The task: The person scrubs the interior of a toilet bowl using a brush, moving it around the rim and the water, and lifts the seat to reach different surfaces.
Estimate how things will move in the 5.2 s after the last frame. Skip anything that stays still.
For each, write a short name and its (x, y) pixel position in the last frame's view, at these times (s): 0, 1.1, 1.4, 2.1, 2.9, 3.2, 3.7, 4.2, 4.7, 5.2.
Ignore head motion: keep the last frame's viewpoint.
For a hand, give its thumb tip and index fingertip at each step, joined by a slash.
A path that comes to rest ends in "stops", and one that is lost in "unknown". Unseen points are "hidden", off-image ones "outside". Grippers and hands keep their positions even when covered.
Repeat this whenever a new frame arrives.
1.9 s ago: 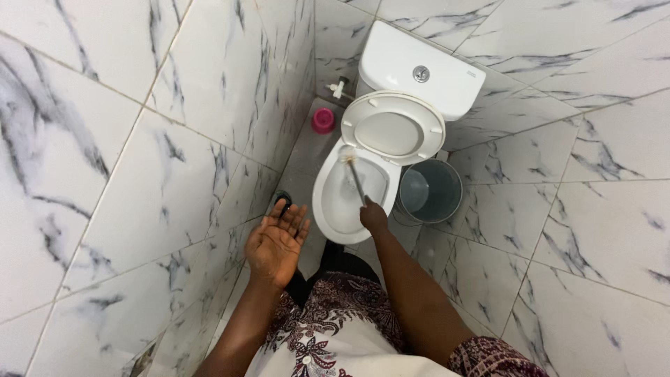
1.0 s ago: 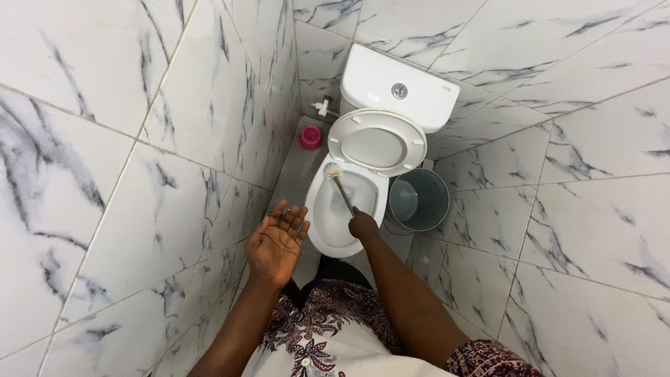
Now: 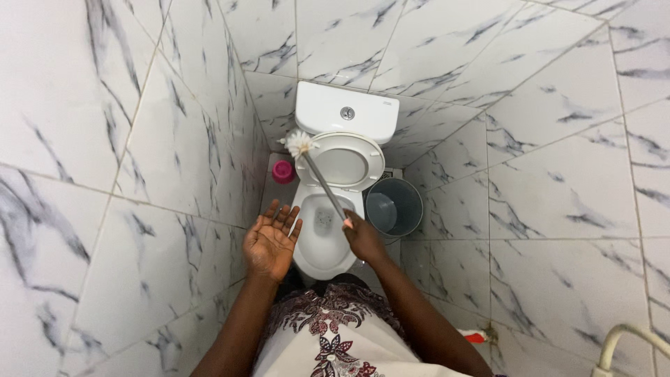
toilet brush with grey handle and white bristles: (323, 184) (330, 125) (330, 125) (346, 122) (368, 129) (359, 127) (342, 115) (339, 119) (312, 123) (331, 115)
left hand: (261, 217)/(277, 203) (241, 196)/(256, 181) (238, 187)/(253, 171) (248, 187)/(264, 176) (246, 190)/(263, 178) (247, 194)/(262, 181) (258, 187)/(274, 176) (256, 192)/(270, 181) stops
right hand: (345, 229)/(347, 211) (356, 159)/(353, 141) (363, 157)/(353, 139) (373, 157)/(366, 136) (396, 155)/(393, 143) (395, 151)/(390, 138) (374, 143)/(367, 130) (371, 150)/(366, 134) (340, 154)/(336, 137) (357, 147)/(355, 132)

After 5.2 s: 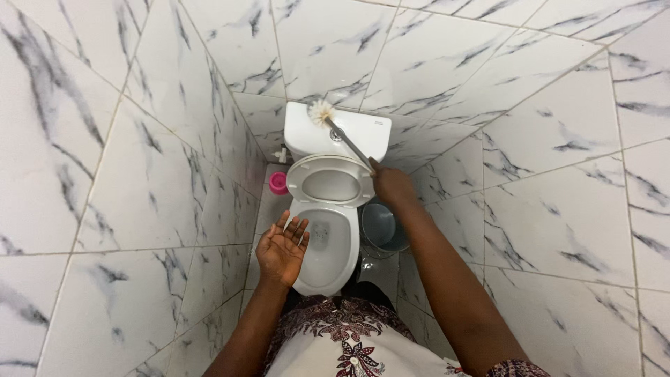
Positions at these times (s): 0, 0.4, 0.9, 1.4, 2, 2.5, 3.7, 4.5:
toilet brush with grey handle and white bristles: (349, 142) (390, 163) (386, 171) (359, 217) (374, 213) (378, 215) (376, 212) (353, 213)
left hand: (273, 225)/(288, 213) (288, 223)/(302, 212) (291, 223)/(304, 211) (291, 223)/(305, 214) (280, 227)/(294, 220) (282, 229)/(296, 221) (291, 242)/(304, 231) (272, 227)/(288, 219)
right hand: (374, 175)/(373, 159) (406, 198)/(410, 184) (407, 216)/(409, 201) (380, 258)/(377, 249) (394, 252)/(391, 243) (397, 252)/(394, 248) (401, 248)/(394, 246) (371, 246)/(363, 244)

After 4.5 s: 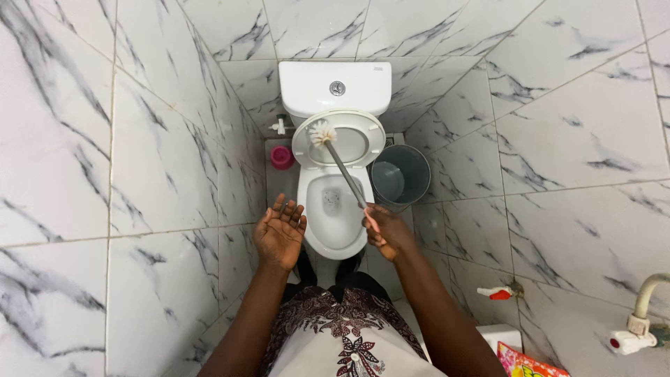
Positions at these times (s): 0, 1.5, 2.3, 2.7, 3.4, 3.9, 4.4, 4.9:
toilet brush with grey handle and white bristles: (348, 178) (351, 171) (345, 173) (345, 172) (333, 199) (320, 176) (323, 181) (335, 195)
right hand: (371, 208)/(364, 207) (367, 192)/(364, 192) (358, 197)/(353, 196) (361, 196)/(357, 194) (352, 219)/(347, 221) (339, 197)/(332, 196) (342, 201)/(334, 202) (340, 213)/(337, 215)

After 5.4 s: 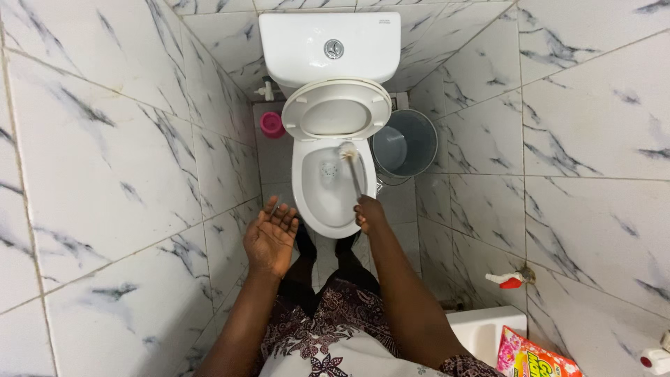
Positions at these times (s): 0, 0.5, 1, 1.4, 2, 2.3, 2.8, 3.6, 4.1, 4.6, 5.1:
toilet brush with grey handle and white bristles: (355, 178) (341, 175) (331, 180) (326, 181) (318, 195) (320, 202) (316, 208) (330, 221) (347, 225) (334, 227) (340, 229)
left hand: (262, 211)/(276, 199) (261, 212)/(275, 199) (258, 211)/(272, 198) (257, 214)/(272, 201) (255, 222)/(270, 207) (249, 226)/(264, 212) (250, 227)/(264, 213) (252, 230)/(264, 213) (250, 229)/(262, 213) (254, 228)/(268, 213) (261, 217)/(275, 203)
right hand: (361, 199)/(357, 201) (340, 200)/(344, 192) (342, 205)/(343, 195) (341, 206)/(340, 195) (342, 220)/(335, 204) (345, 222)/(336, 208) (344, 230)/(332, 213) (361, 236)/(349, 224) (371, 245)/(372, 240) (358, 247)/(352, 238) (358, 253)/(358, 248)

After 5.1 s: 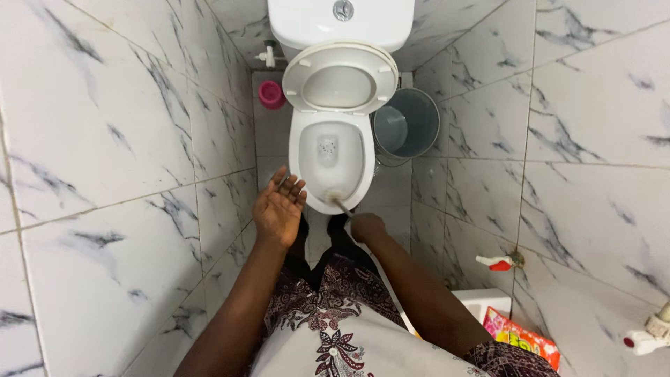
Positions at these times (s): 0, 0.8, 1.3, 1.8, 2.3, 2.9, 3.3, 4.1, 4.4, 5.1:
toilet brush with grey handle and white bristles: (342, 207) (349, 230) (354, 239) (363, 251) (372, 235) (386, 205) (374, 237) (328, 236) (340, 240) (365, 225)
left hand: (271, 182)/(285, 170) (310, 169)/(325, 159) (304, 213)/(317, 202) (307, 251)/(319, 241) (312, 263)/(323, 254) (308, 264)/(318, 255) (303, 263)/(314, 253) (284, 252)/(296, 241) (294, 245)/(295, 234) (304, 230)/(302, 217)
right hand: (358, 232)/(358, 228) (364, 266)/(360, 248) (372, 276)/(366, 257) (373, 281)/(374, 266) (374, 264)/(378, 251) (388, 234)/(393, 220) (376, 266)/(381, 252) (338, 265)/(340, 249) (356, 270)/(350, 251) (385, 250)/(379, 235)

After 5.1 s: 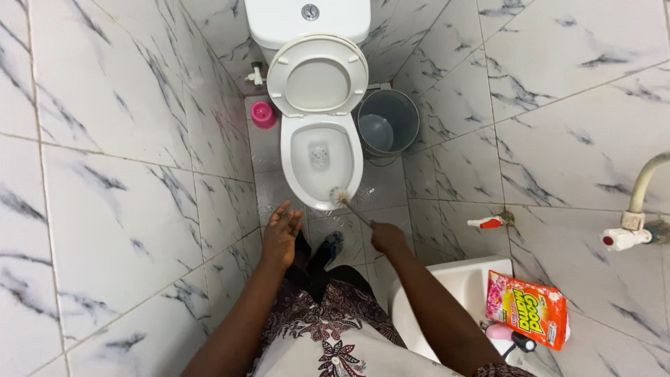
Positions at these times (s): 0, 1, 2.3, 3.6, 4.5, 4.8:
toilet brush with grey handle and white bristles: (356, 212) (351, 208) (344, 187) (336, 174) (349, 184) (345, 188)
left hand: (289, 212)/(288, 203) (289, 187)/(288, 179) (295, 226)/(290, 218) (286, 235)/(284, 222) (296, 198)/(298, 190) (306, 196)/(310, 189)
right hand: (378, 232)/(371, 219) (368, 225)/(365, 217) (364, 187)/(368, 184) (354, 190)/(358, 185) (359, 209)/(362, 198) (355, 213)/(359, 202)

